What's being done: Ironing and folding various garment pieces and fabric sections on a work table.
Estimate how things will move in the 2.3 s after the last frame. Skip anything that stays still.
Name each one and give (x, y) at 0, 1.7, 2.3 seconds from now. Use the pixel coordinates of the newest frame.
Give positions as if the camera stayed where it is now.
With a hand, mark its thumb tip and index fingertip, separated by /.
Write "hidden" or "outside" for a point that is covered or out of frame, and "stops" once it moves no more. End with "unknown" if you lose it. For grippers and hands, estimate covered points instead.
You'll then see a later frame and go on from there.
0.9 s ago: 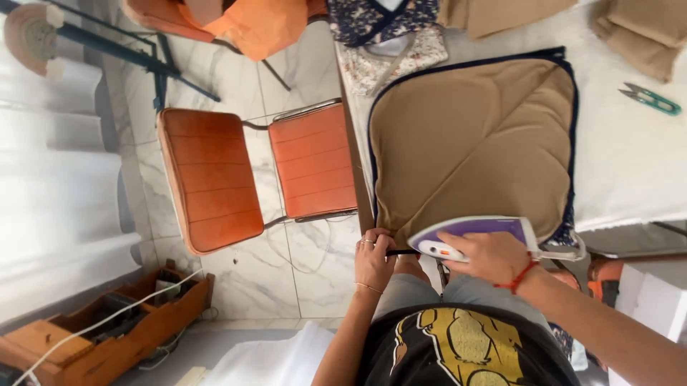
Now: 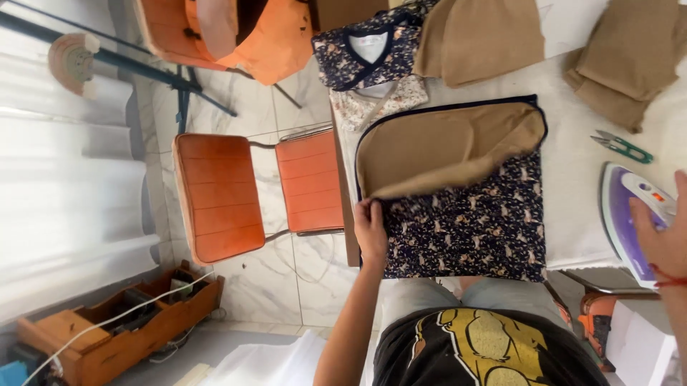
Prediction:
navy patterned cloth with tan lining: (453, 191) (284, 228) (170, 212)
left hand: (380, 208)/(377, 206) (165, 293)/(175, 290) (232, 283)/(236, 280)

